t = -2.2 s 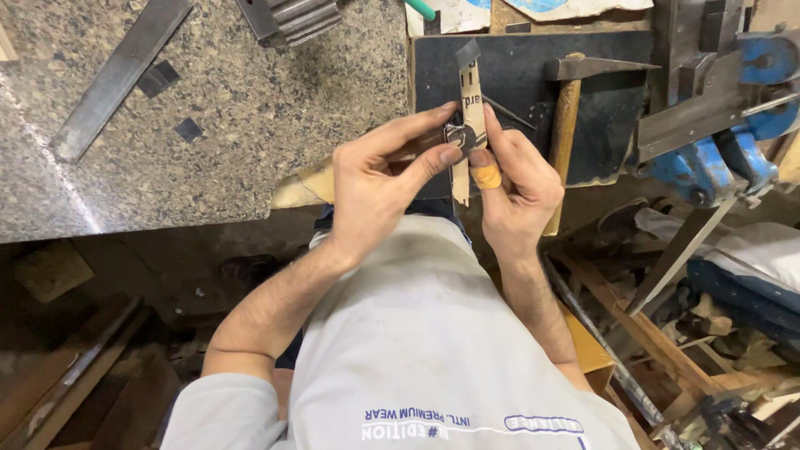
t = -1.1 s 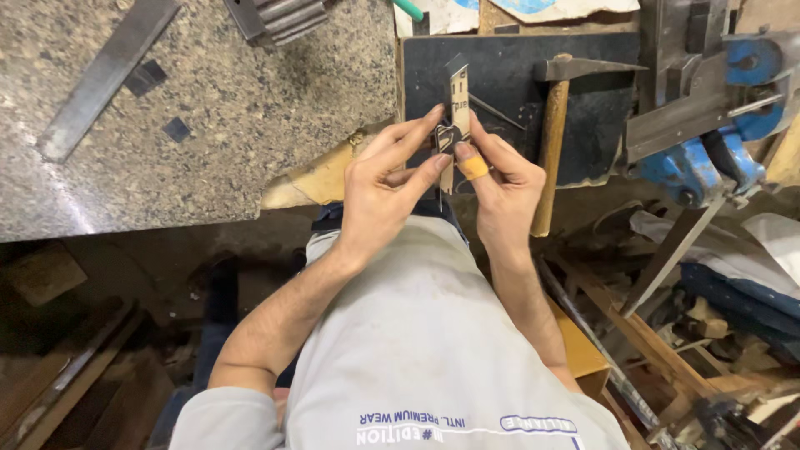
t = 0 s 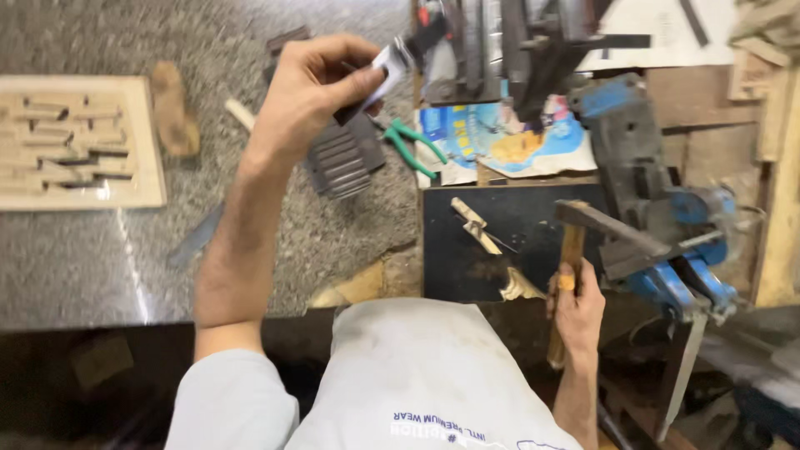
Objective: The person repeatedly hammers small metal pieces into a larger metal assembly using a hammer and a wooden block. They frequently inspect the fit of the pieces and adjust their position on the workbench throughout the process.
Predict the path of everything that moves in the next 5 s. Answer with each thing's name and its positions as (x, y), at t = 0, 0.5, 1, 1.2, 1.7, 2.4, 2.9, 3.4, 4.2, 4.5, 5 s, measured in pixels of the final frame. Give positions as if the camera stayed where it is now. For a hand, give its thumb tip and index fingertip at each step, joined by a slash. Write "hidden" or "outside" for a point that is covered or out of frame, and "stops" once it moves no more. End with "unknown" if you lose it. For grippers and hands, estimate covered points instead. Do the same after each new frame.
bent dark metal strip: (398, 63) (353, 153) (352, 155) (370, 163) (371, 165) (368, 158) (352, 172) (402, 197) (409, 201) (412, 203) (425, 200)
zigzag wooden block: (475, 226) (475, 226) (475, 226) (475, 226) (475, 226) (475, 226) (475, 226) (475, 226) (432, 225) (454, 210) (451, 225)
wooden-handled hammer: (570, 260) (472, 229) (439, 233) (415, 221) (401, 206) (388, 202) (474, 218) (543, 210) (512, 209) stops
left hand: (373, 87)/(382, 73) (355, 161)/(365, 124) (363, 193)/(357, 193) (373, 188)/(374, 200) (372, 188)/(377, 196) (370, 188)/(372, 196) (362, 200)/(363, 193) (403, 218)/(407, 209) (414, 236)/(409, 225) (418, 238)/(415, 227) (412, 237)/(415, 226)
right hand: (559, 271)/(550, 265) (482, 246)/(482, 234) (451, 257)/(458, 238) (431, 247)/(443, 214) (415, 226)/(409, 195) (403, 228)/(399, 210) (477, 229)/(488, 196) (496, 237)/(509, 209) (434, 244)/(445, 216) (441, 241)/(460, 213) (468, 226)/(467, 212)

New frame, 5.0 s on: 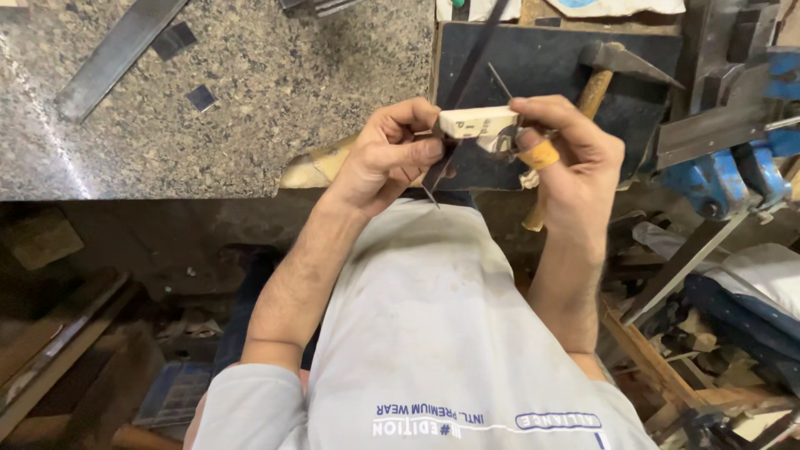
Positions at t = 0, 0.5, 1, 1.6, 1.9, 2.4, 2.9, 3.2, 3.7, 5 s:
bent dark metal strip: (460, 87) (443, 102) (428, 101) (432, 107) (419, 109) (438, 105) (459, 114) (463, 114) (450, 116) (401, 71)
zigzag wooden block: (490, 129) (499, 127) (525, 153) (452, 140) (443, 144) (458, 131) (461, 145) (463, 151) (458, 145) (470, 96)
left hand: (435, 147)/(439, 128) (435, 162)/(431, 143) (430, 161)/(428, 139) (443, 172)/(430, 137) (437, 181)/(427, 136) (438, 168)/(417, 129) (438, 196)/(431, 137) (438, 195)/(432, 139) (434, 189)/(429, 132) (388, 120)/(378, 71)
right hand: (519, 136)/(522, 113) (502, 154)/(509, 97) (511, 162)/(535, 139) (459, 173)/(479, 125) (450, 186)/(470, 137) (450, 176)/(477, 129) (459, 175)/(474, 146) (458, 177)/(478, 163) (457, 171)/(476, 154) (476, 113)/(486, 91)

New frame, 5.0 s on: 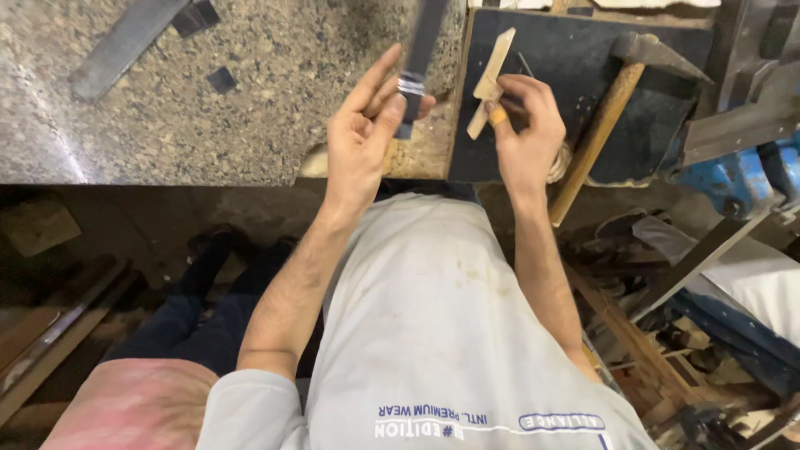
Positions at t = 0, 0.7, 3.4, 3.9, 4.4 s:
bent dark metal strip: (420, 56) (491, 77) hidden hidden hidden
wooden-handled hammer: (609, 109) (609, 109) (460, 101) (460, 119) (526, 130)
left hand: (405, 108)/(395, 55) (433, 114)/(430, 59) unknown
right hand: (494, 103)/(506, 80) (449, 117)/(473, 80) (440, 139)/(477, 110) (439, 147)/(475, 125) (491, 155)/(542, 136)

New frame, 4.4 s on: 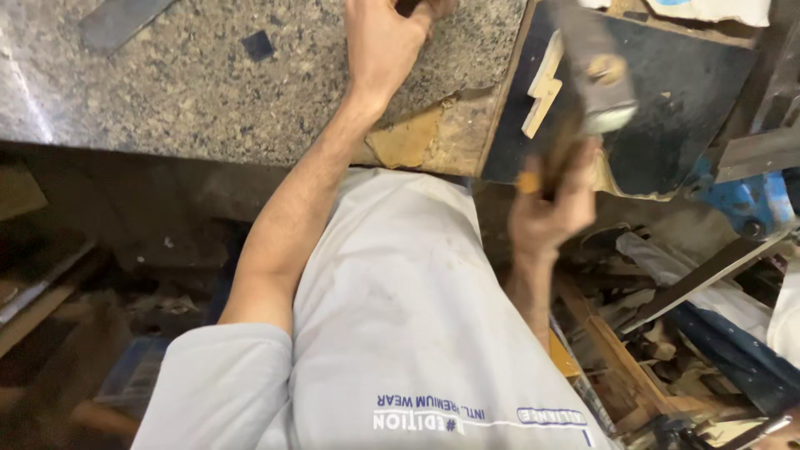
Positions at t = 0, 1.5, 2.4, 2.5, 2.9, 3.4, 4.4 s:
bent dark metal strip: hidden (551, 80) (548, 82) (557, 80) (560, 76) (583, 99) (557, 95)
zigzag wooden block: (545, 85) (547, 94) (539, 102) (544, 106) (542, 106) (626, 82) (626, 82)
wooden-handled hammer: (569, 131) (661, 119) stops
left hand: outside (517, 123)/(522, 103) (516, 121)/(515, 93) (520, 124)/(521, 96) (515, 123)/(519, 94) (530, 124)/(563, 84) (540, 84)/(522, 83)
right hand: (532, 153)/(596, 137) (542, 99)/(547, 91) (532, 124)/(541, 112) (536, 129)/(546, 118) (532, 130)/(543, 120) (584, 115)/(619, 84) (593, 92)/(593, 77)

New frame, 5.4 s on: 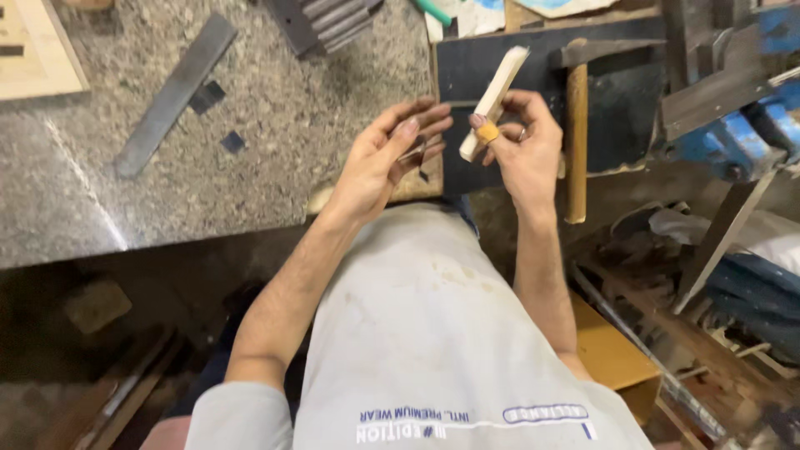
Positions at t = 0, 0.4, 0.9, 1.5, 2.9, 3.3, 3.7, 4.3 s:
bent dark metal strip: (420, 148) (426, 91) (427, 88) (422, 86) (412, 79) (410, 130) (421, 89) (345, 31)
zigzag wooden block: (491, 106) (437, 122) (438, 118) (442, 118) (476, 102) (469, 92) stops
wooden-handled hammer: (576, 115) (576, 115) (576, 115) (576, 115) (576, 115) (576, 115) (576, 115) (577, 97)
left hand: (410, 120)/(429, 98) (419, 124)/(432, 93) (418, 118)/(431, 84) (420, 118)/(435, 85) (424, 140)/(429, 112) (400, 160)/(403, 111) (403, 161)/(401, 120) (338, 66)/(337, 56)
right hand: (474, 118)/(493, 98) (447, 131)/(444, 111) (441, 145)/(452, 105) (438, 146)/(455, 97) (472, 115)/(484, 93) (411, 161)/(413, 134) (409, 143)/(420, 114) (562, 122)/(590, 108)

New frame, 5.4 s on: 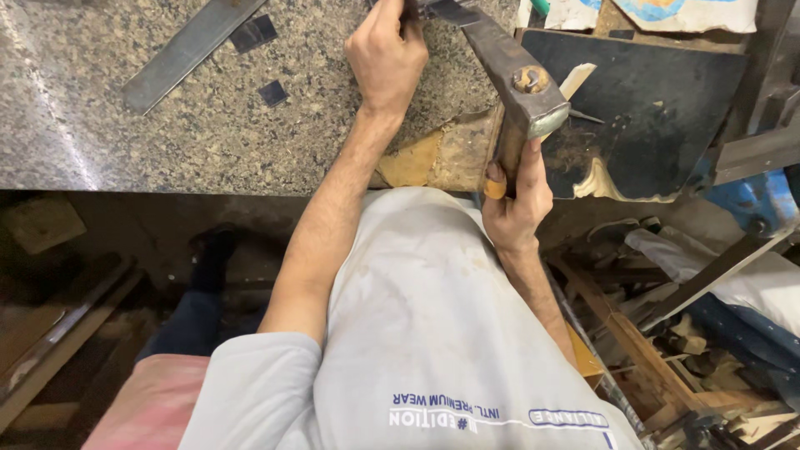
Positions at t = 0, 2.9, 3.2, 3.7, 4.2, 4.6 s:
bent dark metal strip: (431, 9) (397, 22) (461, 54) (503, 89) (536, 116) (570, 111)
zigzag wooden block: (569, 87) (569, 87) (569, 87) (580, 110) (590, 110) (619, 119)
wooden-handled hammer: (512, 138) (509, 151) (652, 149) (634, 149) stops
left hand: (410, 7)/outside (409, 19)/(406, 9) (456, 73)/(452, 57) (509, 135)/(520, 116) (526, 134)/(529, 123) (543, 151)/(544, 120)
right hand: (495, 163)/(538, 137) (497, 172)/(535, 147) (621, 174)/(672, 155) (540, 121)/(559, 103) (549, 128)/(552, 113) (565, 145)/(571, 129)

